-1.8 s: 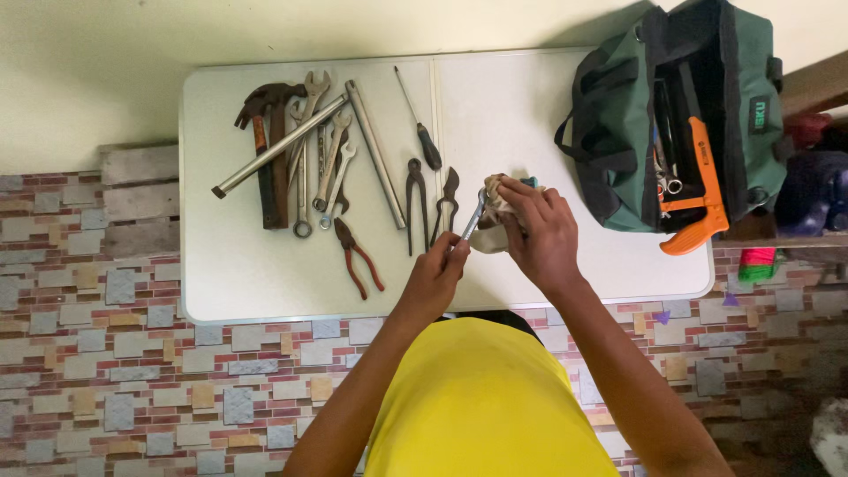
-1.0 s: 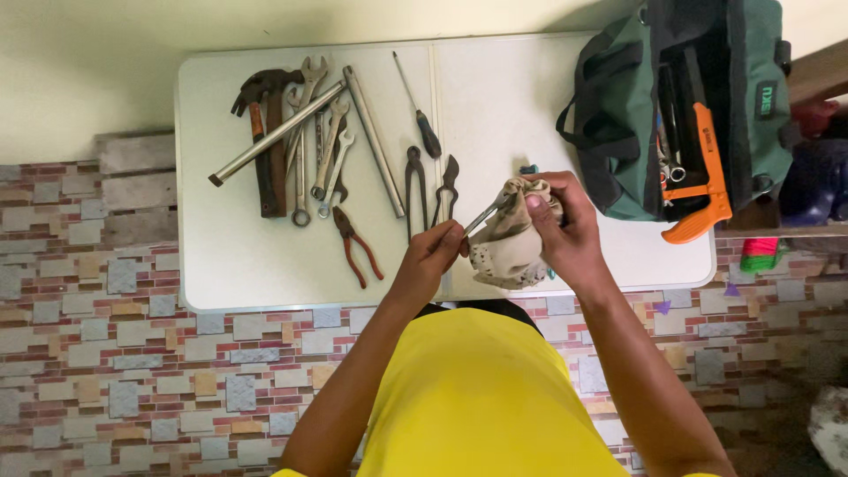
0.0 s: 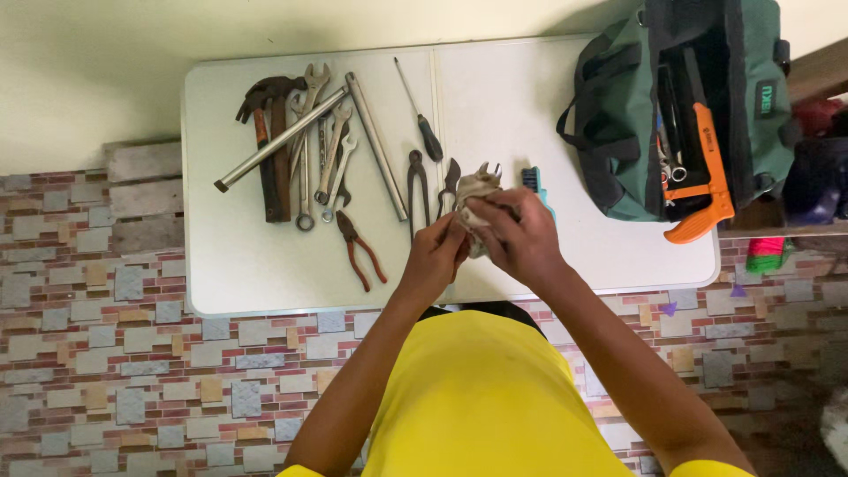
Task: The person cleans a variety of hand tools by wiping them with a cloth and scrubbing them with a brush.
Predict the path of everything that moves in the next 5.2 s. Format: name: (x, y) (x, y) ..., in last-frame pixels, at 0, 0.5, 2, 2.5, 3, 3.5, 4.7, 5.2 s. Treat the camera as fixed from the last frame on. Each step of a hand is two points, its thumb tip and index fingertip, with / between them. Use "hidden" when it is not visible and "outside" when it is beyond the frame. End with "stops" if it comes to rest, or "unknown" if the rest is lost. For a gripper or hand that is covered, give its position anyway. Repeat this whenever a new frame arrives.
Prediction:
silver combination wrench: (474, 207) (481, 215) (488, 208) (493, 205) (480, 216) (481, 222) (482, 209) (478, 208)
stained beige cloth: (477, 205) (504, 186) (487, 211) (485, 231) (489, 220) (506, 192) (480, 227) (486, 234)
left hand: (462, 217)/(470, 241) (475, 227)/(499, 227) (469, 232)/(479, 243) (469, 247)/(480, 234) (477, 248)/(481, 246) (475, 247)/(477, 253) (472, 242)/(478, 250) (468, 249)/(474, 246)
right hand: (477, 227)/(473, 206) (508, 190)/(507, 165) (479, 234)/(474, 213) (478, 249)/(469, 230) (489, 229)/(482, 209) (503, 199)/(504, 179) (477, 243)/(469, 227) (478, 245)/(468, 226)

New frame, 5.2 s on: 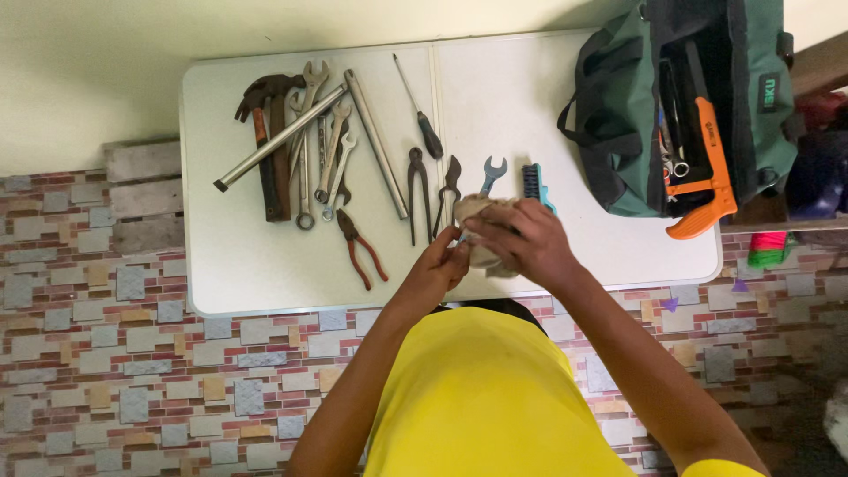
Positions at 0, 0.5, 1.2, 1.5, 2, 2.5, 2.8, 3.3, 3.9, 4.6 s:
silver combination wrench: (477, 205) (478, 227) (479, 229) (487, 212) (481, 239) (482, 247) (459, 229) (403, 180) (481, 202) (491, 204)
stained beige cloth: (485, 232) (499, 203) (490, 231) (479, 242) (529, 216) (522, 230) (503, 235) (521, 236) (482, 242) (482, 232)
left hand: (467, 246)/(473, 244) (472, 252)/(471, 258) (471, 251)/(466, 247) (467, 248)/(465, 241) (475, 255)/(467, 261) (471, 259)/(471, 258) (490, 230)/(496, 227) (410, 195)/(436, 191) (466, 254)/(475, 245) (473, 252)/(478, 254)
right hand: (477, 243)/(467, 224) (495, 200)/(492, 183) (488, 233)/(478, 214) (473, 244)/(466, 227) (581, 158)/(555, 150) (524, 185)/(513, 196) (539, 184)/(510, 199) (562, 187)/(519, 192) (480, 230)/(473, 222) (483, 215)/(479, 208)

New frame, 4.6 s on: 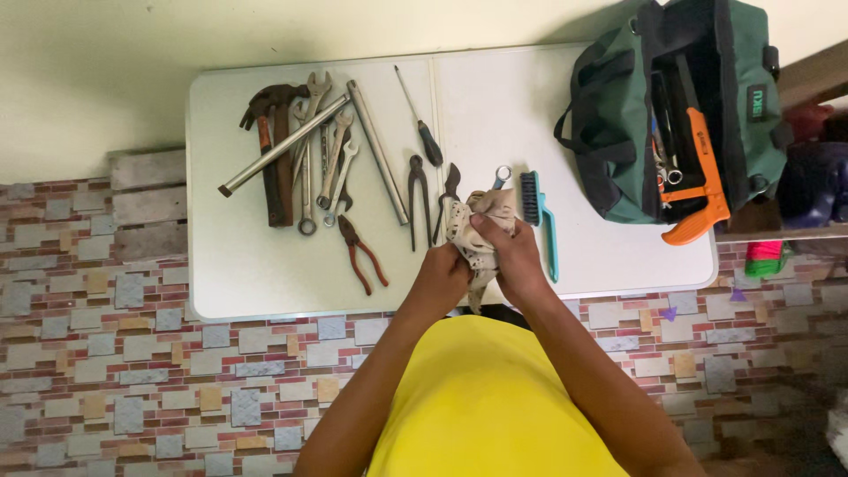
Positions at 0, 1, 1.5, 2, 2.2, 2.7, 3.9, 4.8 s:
silver combination wrench: (485, 209) (477, 254) (483, 252) (483, 252) (489, 254) (449, 225) (470, 180) (451, 137)
stained beige cloth: (477, 236) (506, 223) (515, 226) (515, 220) (520, 219) (475, 194) (447, 159) (447, 159)
left hand: (468, 255)/(473, 258) (461, 269)/(459, 269) (460, 269)/(466, 271) (467, 268)/(472, 271) (480, 266)/(486, 283) (439, 246)/(452, 261) (470, 220)/(474, 222) (451, 153)/(447, 158)
right hand: (477, 218)/(473, 212) (494, 218)/(502, 199) (494, 216)/(499, 211) (500, 207)/(504, 206) (535, 180)/(521, 183) (498, 184)/(533, 158) (469, 198)/(472, 179) (460, 151)/(463, 144)

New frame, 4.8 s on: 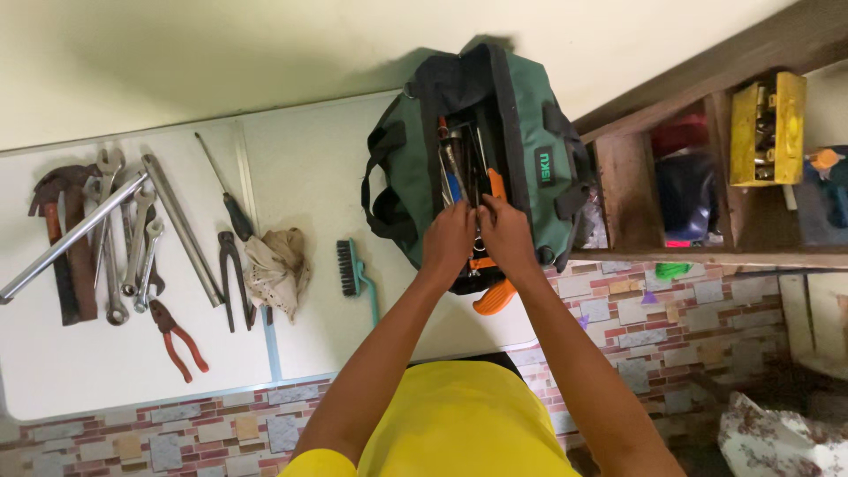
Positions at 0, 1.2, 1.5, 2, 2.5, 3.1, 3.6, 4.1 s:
black-handled screwdriver: (227, 193) (227, 193) (415, 143) (415, 149) (395, 175) (446, 231) (462, 305) (507, 401)
teal scrub brush: (360, 280) (360, 280) (360, 280) (360, 280) (360, 280) (551, 262) (537, 266) (506, 281)
left hand: (474, 212)/(468, 214) (423, 220)/(419, 207) (428, 221)/(426, 209) (434, 219)/(433, 214) (444, 210)/(444, 221) (467, 252)/(463, 256) (472, 286)/(461, 277) (489, 298)/(482, 295)
right hand: (483, 208)/(485, 197) (452, 212)/(448, 196) (449, 201)/(466, 182) (447, 202)/(458, 193) (444, 232)/(445, 226) (530, 265)/(565, 248) (518, 268)/(529, 254) (501, 286)/(516, 251)

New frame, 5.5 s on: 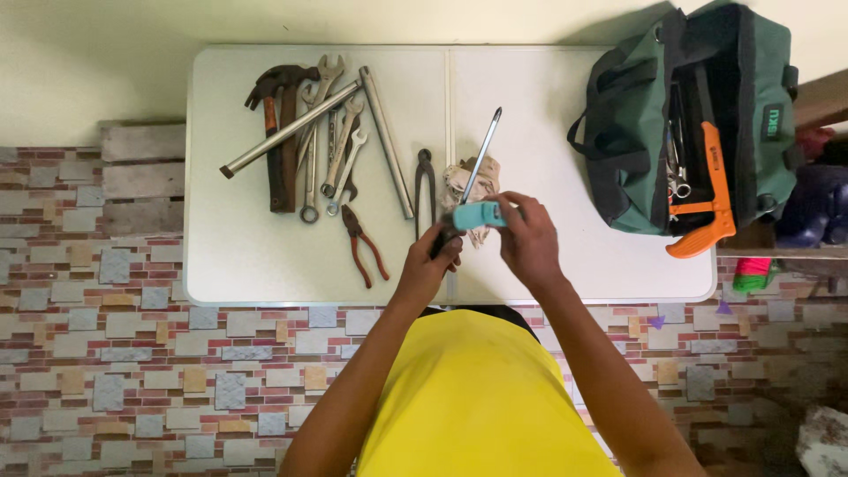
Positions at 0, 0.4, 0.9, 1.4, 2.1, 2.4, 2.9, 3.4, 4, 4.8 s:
black-handled screwdriver: (470, 183) (462, 197) (474, 195) (459, 200) (462, 210) (459, 216) (467, 227) (465, 233) (458, 231) (463, 236)
teal scrub brush: (482, 216) (482, 222) (478, 238) (488, 206) (462, 228) (481, 216) (477, 227) (511, 162) (492, 165) (503, 171)
left hand: (460, 242)/(462, 236) (460, 244)/(460, 233) (468, 250)/(463, 230) (458, 240)/(461, 242) (462, 239)/(462, 258) (456, 241)/(462, 248) (458, 245)/(465, 261) (461, 248)/(466, 262) (453, 248)/(457, 261) (460, 258)/(464, 272)
right hand: (498, 223)/(492, 199) (491, 228)/(489, 203) (495, 238)/(488, 217) (497, 216)/(498, 193) (478, 235)/(475, 212) (491, 224)/(491, 204) (492, 226)/(482, 209) (518, 182)/(527, 160) (502, 183)/(505, 160) (512, 186)/(516, 161)

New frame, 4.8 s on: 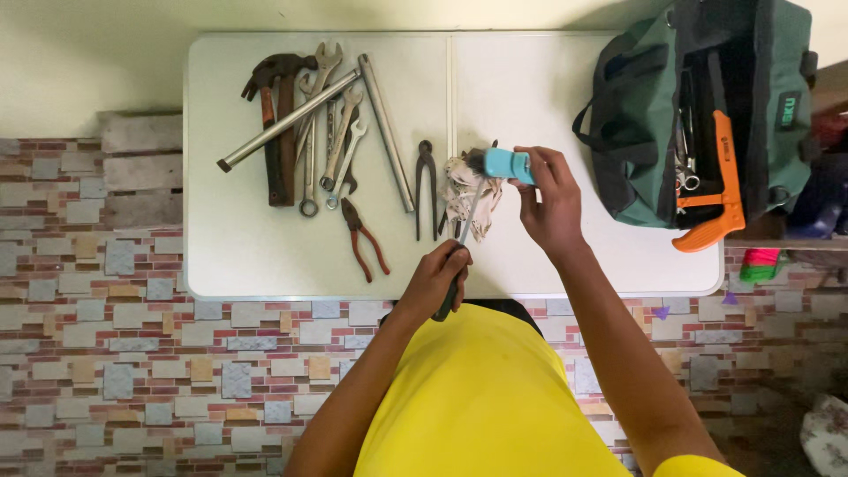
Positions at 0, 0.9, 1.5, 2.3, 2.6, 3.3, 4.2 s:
black-handled screwdriver: (466, 231) (466, 230) (468, 223) (465, 220) (453, 206) (465, 210) (458, 202)
teal scrub brush: (507, 166) (519, 158) (544, 157) (521, 165) (512, 180) (501, 186) (491, 199)
left hand: (463, 253)/(467, 267) (468, 252)/(466, 265) (467, 250)/(464, 262) (462, 250)/(460, 259) (453, 236)/(449, 249) (464, 243)/(461, 256) (459, 235)/(453, 249)
right hand: (518, 180)/(522, 154) (523, 174)/(533, 150) (537, 169)/(551, 158) (520, 183)/(531, 159) (522, 191)/(528, 171) (510, 200)/(516, 178) (496, 210)/(503, 186)

